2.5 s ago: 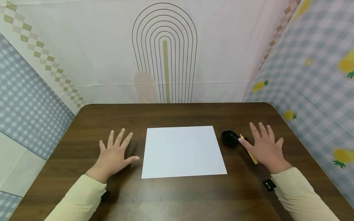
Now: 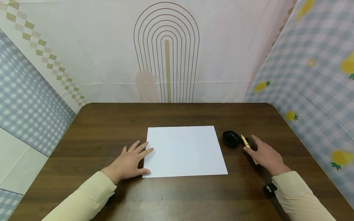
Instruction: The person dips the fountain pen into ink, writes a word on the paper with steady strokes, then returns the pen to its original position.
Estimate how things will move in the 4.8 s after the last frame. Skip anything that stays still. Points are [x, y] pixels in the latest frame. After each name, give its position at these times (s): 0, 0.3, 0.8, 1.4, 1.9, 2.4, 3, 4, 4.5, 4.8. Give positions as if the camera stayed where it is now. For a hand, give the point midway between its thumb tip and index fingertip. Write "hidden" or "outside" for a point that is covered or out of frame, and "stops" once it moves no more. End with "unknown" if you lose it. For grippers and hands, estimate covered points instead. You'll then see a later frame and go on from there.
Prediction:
yellow fountain pen: [249, 149] [249, 149] [249, 149] [249, 149] [249, 148] [251, 144] [246, 140] [244, 143] stops
right hand: [249, 142] [249, 144] [248, 146] [251, 151] [251, 151] [253, 146] [249, 143] [247, 144] stops

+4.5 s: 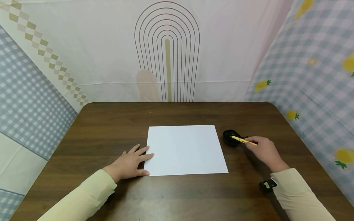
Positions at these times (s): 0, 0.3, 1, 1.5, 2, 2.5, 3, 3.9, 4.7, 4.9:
yellow fountain pen: [244, 141] [244, 142] [244, 140] [245, 140] [246, 140] [247, 139] [246, 138] [244, 138] [245, 136] [245, 134]
right hand: [246, 142] [246, 142] [246, 141] [248, 140] [248, 140] [247, 138] [247, 137] [244, 136] [244, 134] [244, 132]

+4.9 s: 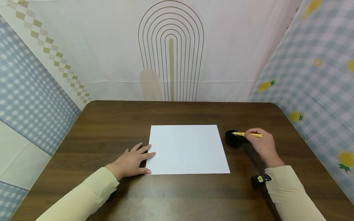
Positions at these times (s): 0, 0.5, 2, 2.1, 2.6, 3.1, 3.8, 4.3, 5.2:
yellow fountain pen: [247, 134] [244, 132] [225, 130] [224, 131] [217, 131] [210, 131] [201, 131] [196, 130] [189, 134]
right hand: [247, 133] [245, 130] [225, 129] [224, 129] [217, 130] [210, 130] [201, 131] [196, 130] [189, 133]

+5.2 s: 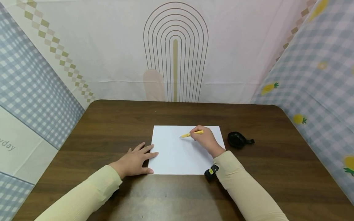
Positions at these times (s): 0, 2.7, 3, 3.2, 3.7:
yellow fountain pen: [191, 134] [194, 135] [195, 134] [197, 135] [200, 135]
right hand: [191, 134] [195, 135] [197, 135] [199, 135] [202, 134]

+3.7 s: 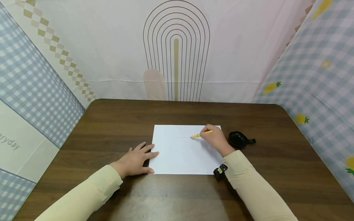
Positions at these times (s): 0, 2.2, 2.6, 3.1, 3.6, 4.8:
yellow fountain pen: [201, 134] [215, 134] [216, 134] [216, 131] [212, 129] [204, 128]
right hand: [203, 134] [216, 134] [217, 133] [217, 130] [213, 128] [204, 127]

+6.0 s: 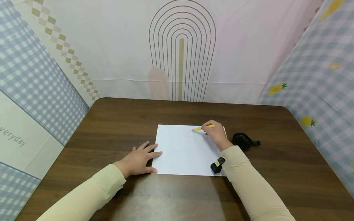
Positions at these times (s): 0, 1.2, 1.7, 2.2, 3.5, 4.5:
yellow fountain pen: [203, 128] [204, 130] [204, 131] [205, 134] [205, 135] [204, 139]
right hand: [204, 127] [205, 129] [205, 130] [206, 133] [206, 134] [206, 139]

